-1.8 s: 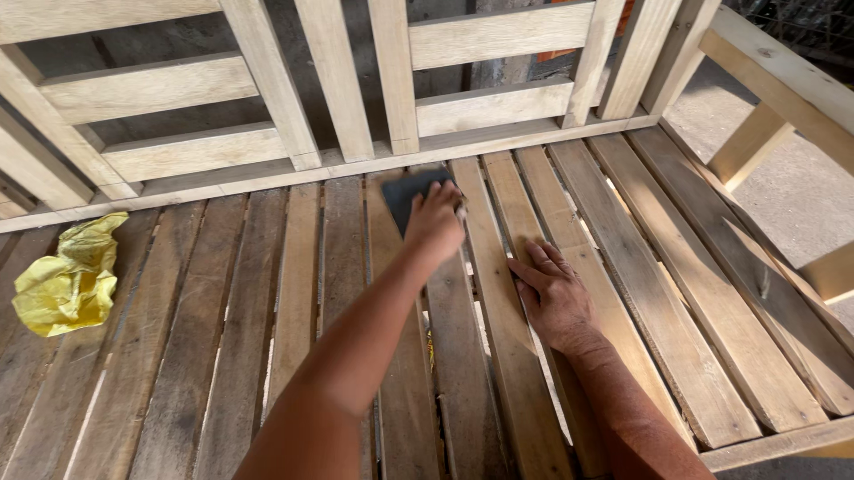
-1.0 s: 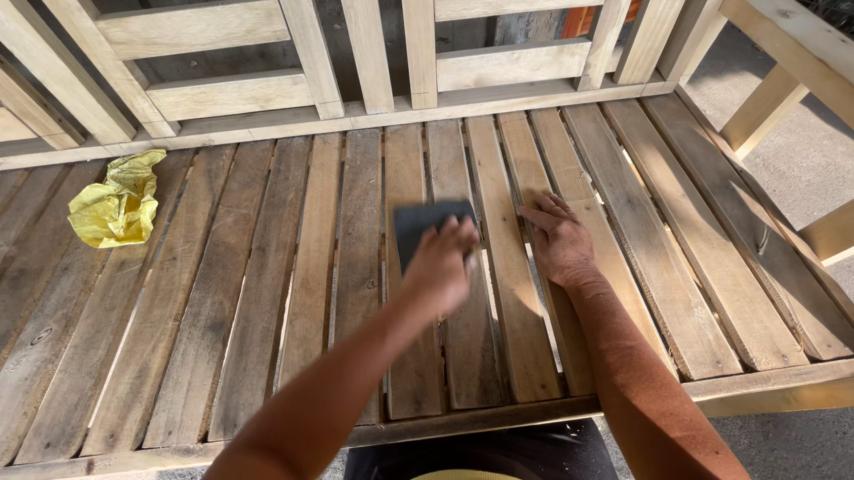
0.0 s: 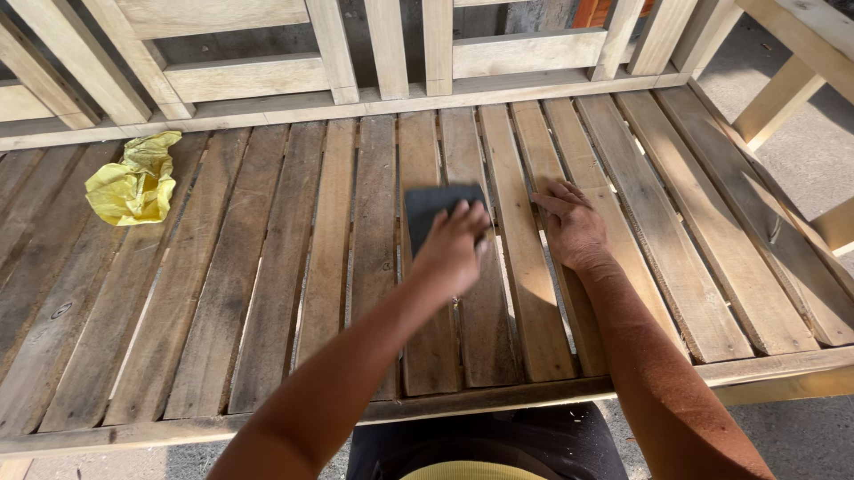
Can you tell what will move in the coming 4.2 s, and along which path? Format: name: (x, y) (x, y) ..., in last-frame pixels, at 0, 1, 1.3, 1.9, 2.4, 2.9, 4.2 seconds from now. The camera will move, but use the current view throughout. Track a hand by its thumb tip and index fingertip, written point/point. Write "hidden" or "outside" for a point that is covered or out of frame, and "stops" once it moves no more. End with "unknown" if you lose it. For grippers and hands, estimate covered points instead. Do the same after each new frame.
dark gray sandpaper sheet: (446, 220) (448, 286) (435, 211) (429, 195) (427, 190) (435, 243) (466, 309)
left hand: (482, 246)/(483, 224) (479, 323)/(489, 297) (475, 227)/(473, 202) (470, 210)/(468, 184) (463, 207)/(464, 178) (469, 267)/(474, 241) (500, 349)/(508, 315)

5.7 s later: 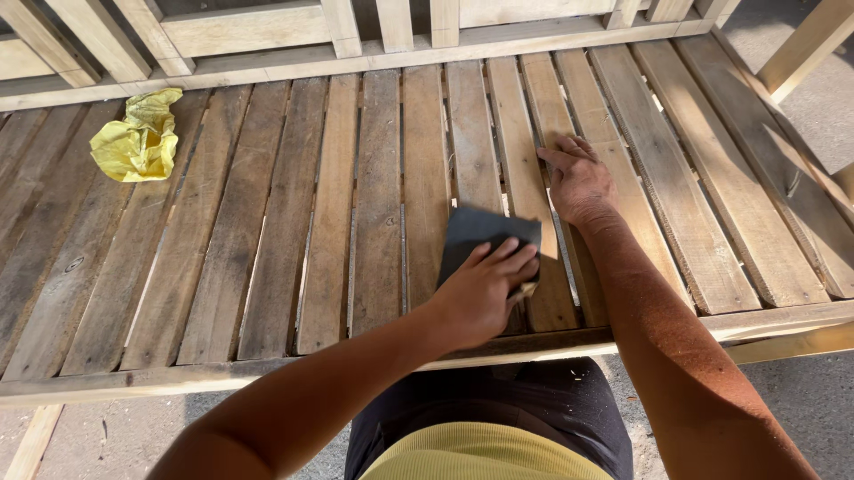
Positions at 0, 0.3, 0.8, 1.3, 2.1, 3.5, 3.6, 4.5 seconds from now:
dark gray sandpaper sheet: (487, 256) (485, 296) (519, 276) (487, 236) (528, 268) (473, 270) (465, 281) (443, 203)
left hand: (518, 298)/(533, 262) (508, 352)/(529, 313) (546, 328)/(567, 294) (521, 273)/(534, 250) (551, 328)/(574, 300) (497, 320)/(515, 300) (489, 340)/(513, 313) (474, 238)/(488, 218)

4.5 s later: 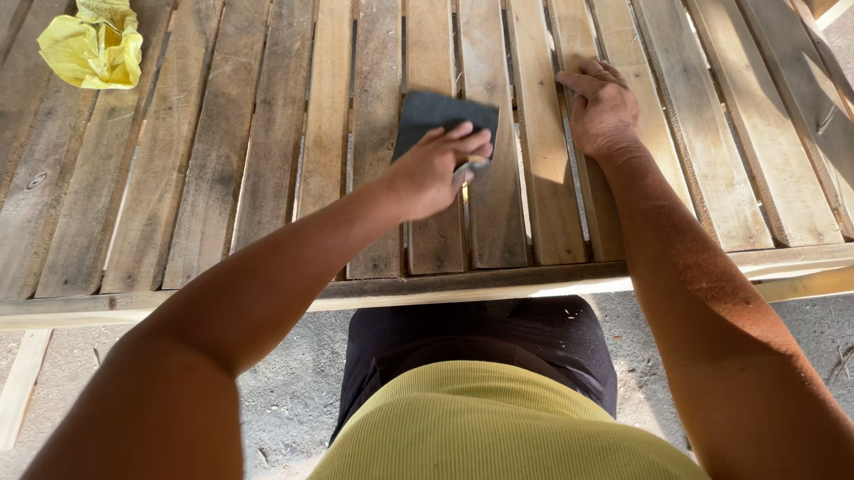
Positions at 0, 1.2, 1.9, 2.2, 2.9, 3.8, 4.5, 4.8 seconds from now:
dark gray sandpaper sheet: (444, 136) (441, 166) (443, 176) (445, 198) (476, 227) (475, 159) (489, 146) (480, 222)
left hand: (476, 175)/(492, 155) (467, 208)/(484, 187) (474, 217)/(487, 193) (474, 239)/(491, 203) (508, 274)/(528, 231) (507, 200)/(517, 184) (514, 184)/(533, 153) (502, 275)/(527, 230)

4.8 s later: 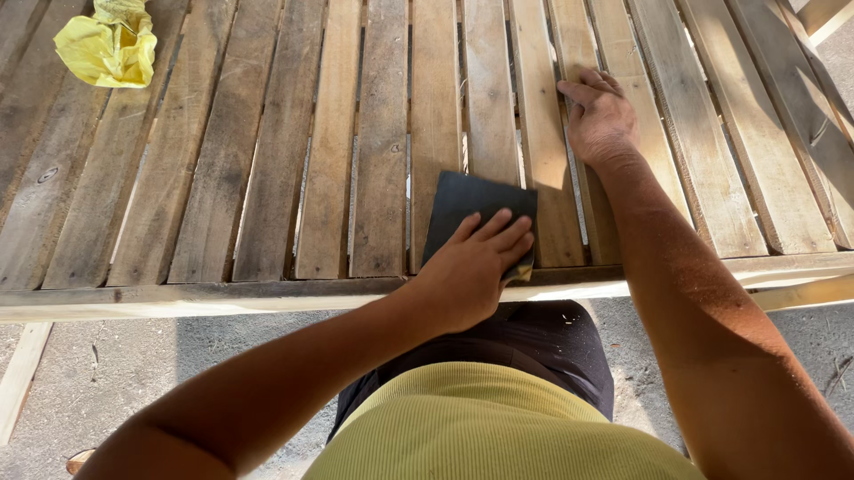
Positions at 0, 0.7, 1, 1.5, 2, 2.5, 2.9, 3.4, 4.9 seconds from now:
dark gray sandpaper sheet: (480, 227) (466, 228) (490, 163) (499, 201) (489, 219) (494, 227) (496, 145) (511, 131) (464, 229)
left hand: (501, 279)/(527, 236) (492, 279)/(513, 238) (514, 200)/(537, 167) (525, 248)/(550, 210) (523, 268)/(543, 230) (518, 280)/(542, 239) (528, 183)/(541, 166) (545, 168)/(555, 145) (480, 283)/(512, 242)

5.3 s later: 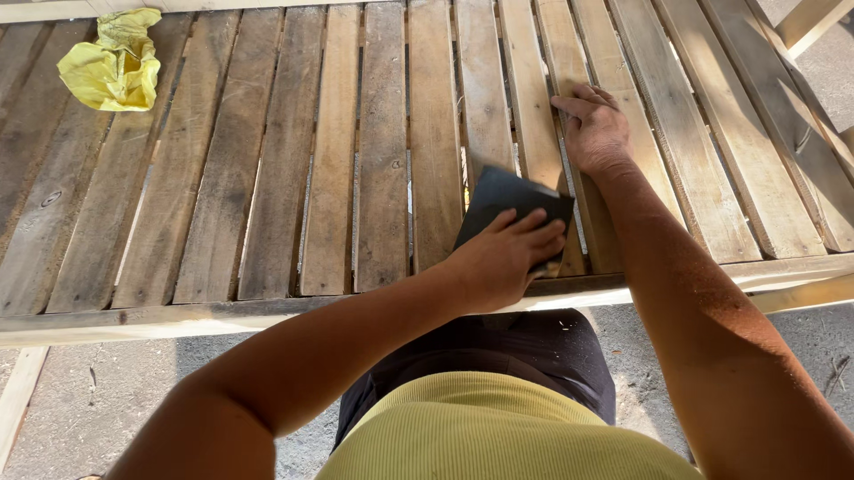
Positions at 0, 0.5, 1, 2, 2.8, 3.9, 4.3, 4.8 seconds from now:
dark gray sandpaper sheet: (514, 221) (523, 254) (459, 227) (438, 224) (437, 225) (450, 197) (498, 227) (481, 229)
left hand: (542, 276)/(565, 238) (534, 313)/(576, 278) (482, 271)/(505, 242) (479, 261)/(479, 221) (472, 260)/(481, 219) (471, 234)/(496, 201) (524, 285)/(545, 246) (515, 276)/(529, 246)

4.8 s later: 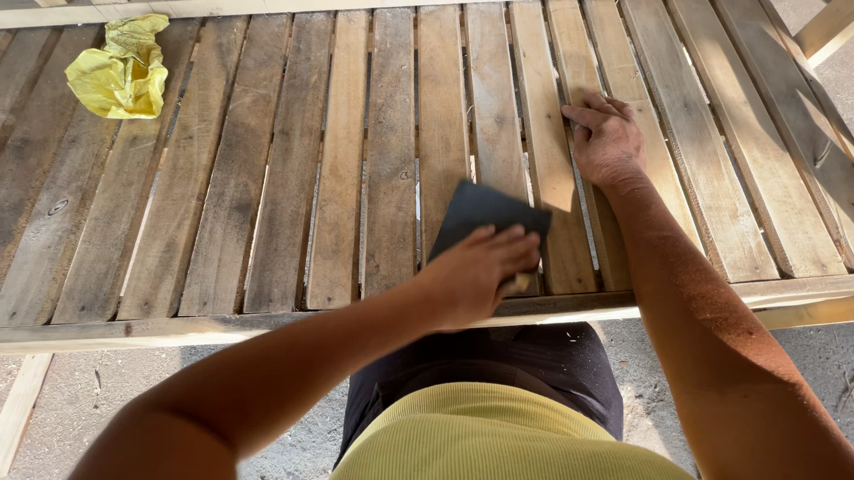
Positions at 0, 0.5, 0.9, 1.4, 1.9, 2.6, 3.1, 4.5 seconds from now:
dark gray sandpaper sheet: (488, 237) (472, 236) (500, 217) (504, 207) (503, 224) (508, 232) (492, 183) (535, 270)
left hand: (522, 286)/(537, 255) (504, 291)/(523, 254) (523, 269)/(548, 232) (537, 257)/(552, 223) (531, 278)/(549, 246) (535, 292)/(557, 255) (525, 220)/(532, 200) (551, 339)/(582, 310)

